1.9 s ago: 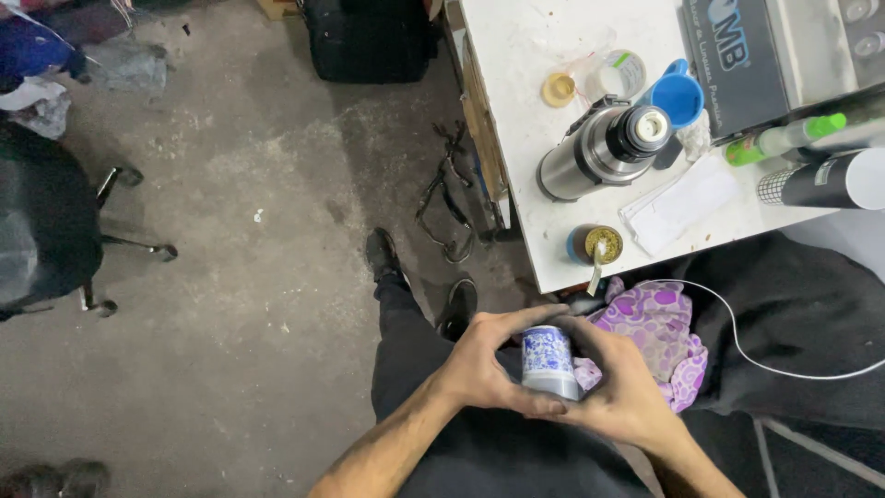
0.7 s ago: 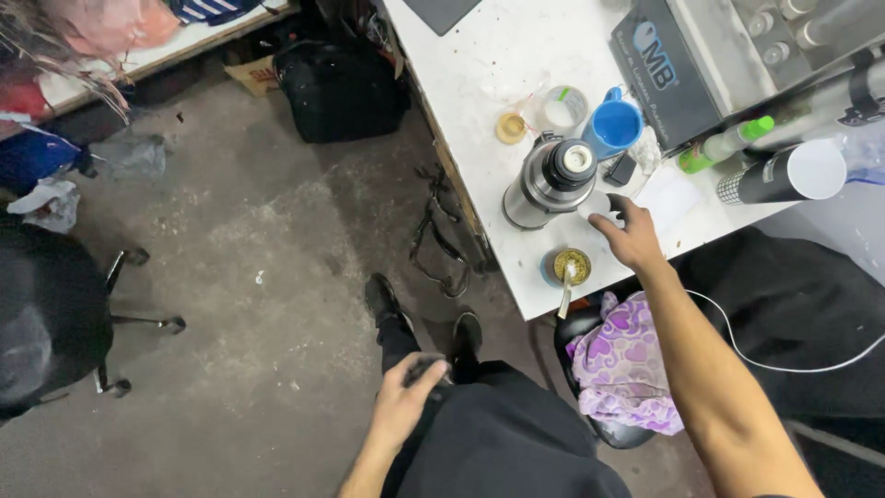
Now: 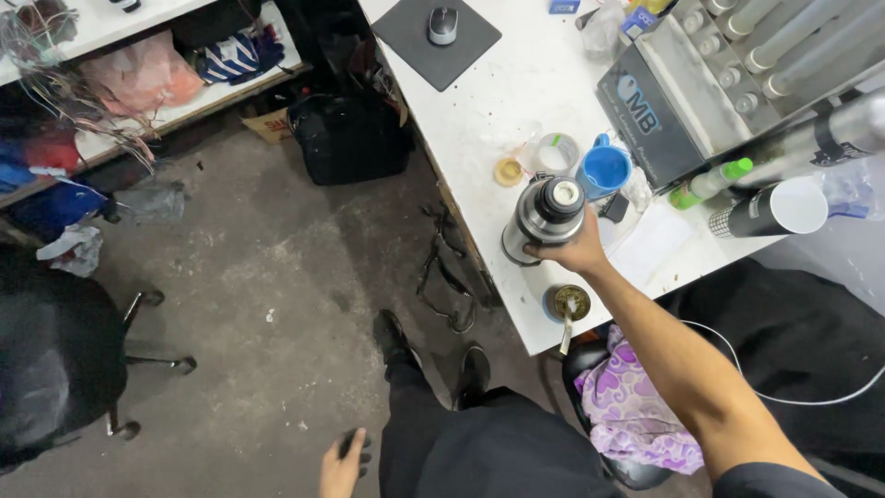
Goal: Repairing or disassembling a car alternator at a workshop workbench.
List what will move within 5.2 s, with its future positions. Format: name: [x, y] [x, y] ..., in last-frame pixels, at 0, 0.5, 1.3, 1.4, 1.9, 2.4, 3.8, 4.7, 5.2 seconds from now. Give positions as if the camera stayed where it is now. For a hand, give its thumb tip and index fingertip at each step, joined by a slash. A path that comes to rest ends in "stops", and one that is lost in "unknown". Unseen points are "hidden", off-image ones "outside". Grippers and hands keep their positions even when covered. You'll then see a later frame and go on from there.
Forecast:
stainless steel thermos: [541, 220] [724, 204] [656, 347] [655, 347] [657, 345] [658, 346] [656, 337] [651, 339] [683, 315]
left hand: [360, 433]/[359, 435] [352, 464]/[344, 477] [360, 462]/[358, 466] [360, 462]/[358, 465] [366, 454]/[363, 457] [368, 454]/[366, 456] stops
right hand: [528, 255]/[544, 193] [688, 260]/[740, 168] [625, 375]/[659, 310] [625, 374]/[658, 310] [624, 371]/[655, 304] [624, 367]/[653, 302] [627, 364]/[653, 297] [629, 369]/[657, 305] [660, 337]/[708, 271]

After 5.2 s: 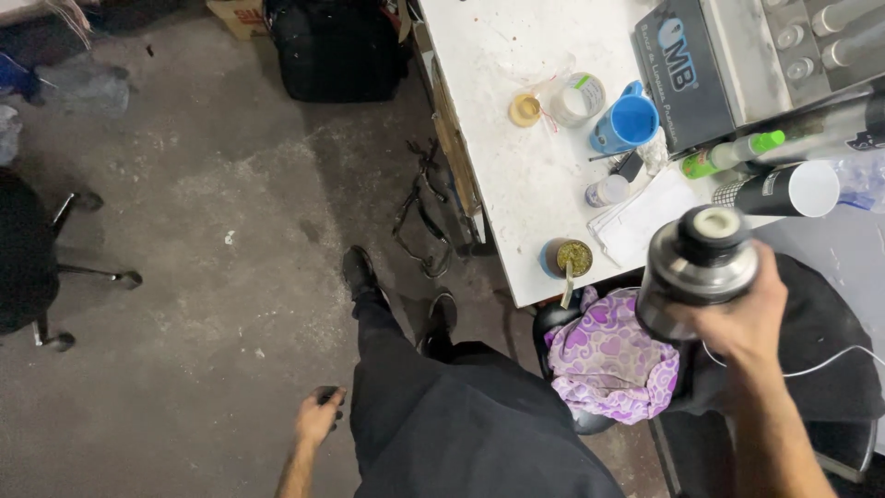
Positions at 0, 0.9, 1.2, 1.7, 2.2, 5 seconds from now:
stainless steel thermos: [694, 277] [566, 153] [561, 160] [575, 180] stops
mate cup with metal straw: [568, 257] [568, 257] [568, 257] [568, 257] [555, 255] outside
left hand: [343, 388]/[339, 391] [329, 406]/[325, 408] [325, 392]/[322, 396] [324, 394]/[318, 401] [324, 397]/[318, 402] unknown
right hand: [667, 296]/[728, 235] [543, 185]/[580, 119] [539, 198]/[575, 132] [627, 241]/[626, 192] [532, 285]/[565, 239] outside

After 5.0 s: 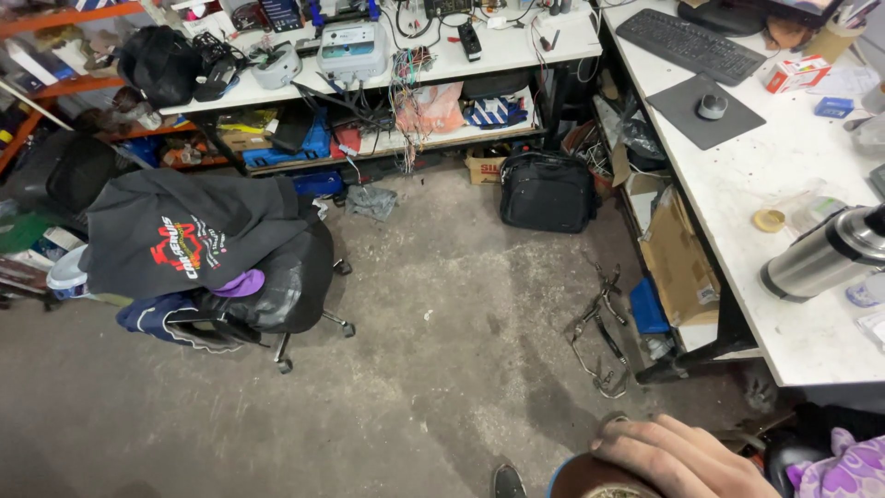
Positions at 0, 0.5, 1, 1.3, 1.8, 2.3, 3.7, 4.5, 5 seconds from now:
stainless steel thermos: [827, 255] [827, 255] [827, 255] [827, 255] [827, 255] [827, 255] [865, 382] [879, 403] [883, 396]
mate cup with metal straw: [606, 483] [605, 480] [598, 458] [574, 439] [612, 415] [676, 375] [678, 349] [662, 361] [662, 358]
right hand: [633, 487]/[612, 439] [649, 484]/[617, 444] [614, 484]/[594, 406] [576, 479]/[584, 400] [676, 466]/[670, 428] [822, 366]/[840, 340] [820, 432]/outside [820, 449]/[877, 385] [815, 441]/[876, 385]

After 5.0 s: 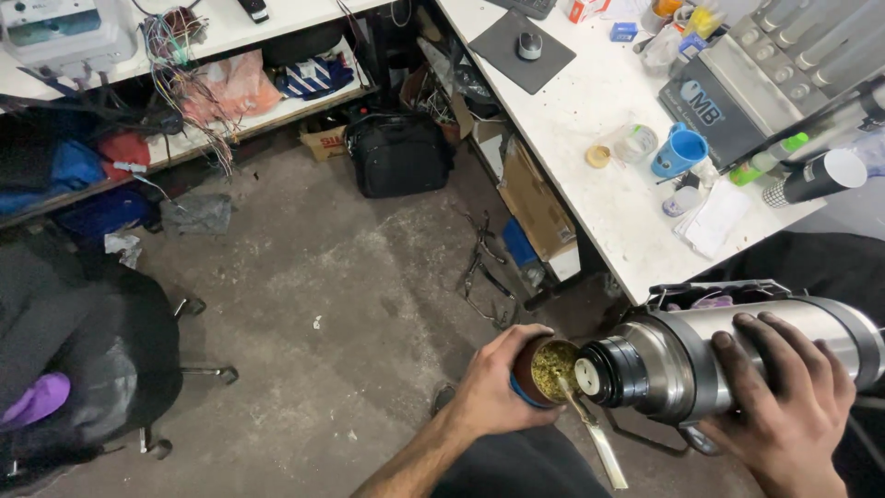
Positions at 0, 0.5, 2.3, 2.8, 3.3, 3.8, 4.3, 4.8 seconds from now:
stainless steel thermos: [730, 360] [722, 361] hidden hidden [651, 423] [661, 425] [653, 431] [683, 381]
mate cup with metal straw: [548, 371] [548, 370] [657, 442] [643, 443] [622, 442] [606, 416] [538, 396] [488, 415]
left hand: [560, 410]/[548, 331] [560, 407]/[548, 330] [665, 465]/[649, 375] [647, 447]/[639, 393] [619, 435]/[624, 412] [634, 456]/[602, 351] [565, 439]/[546, 353] [490, 416]/[489, 386]

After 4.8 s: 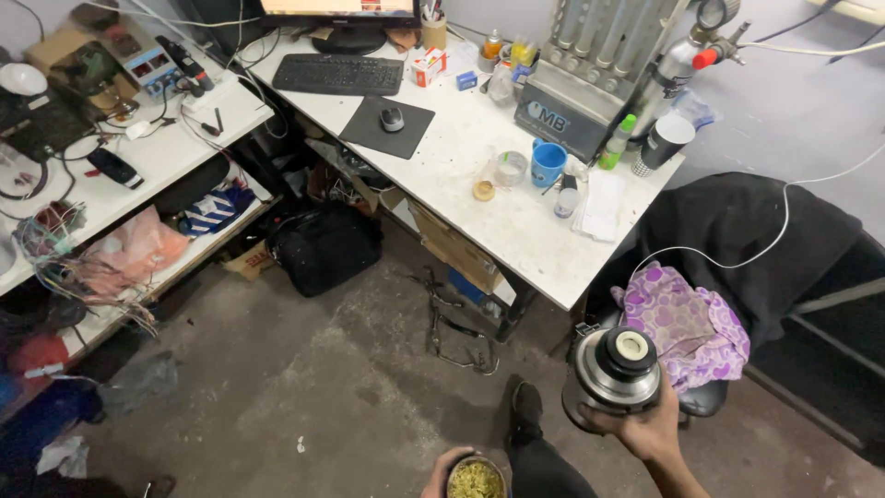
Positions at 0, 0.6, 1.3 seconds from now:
stainless steel thermos: [611, 378] [686, 378] [658, 277]
mate cup with metal straw: [474, 480] [528, 432] [567, 308]
left hand: [475, 480]/[465, 448] [518, 430]/[521, 407] [585, 332]/[566, 291]
right hand: [587, 409]/[624, 356] [655, 402]/[704, 358] [634, 299]/[673, 267]

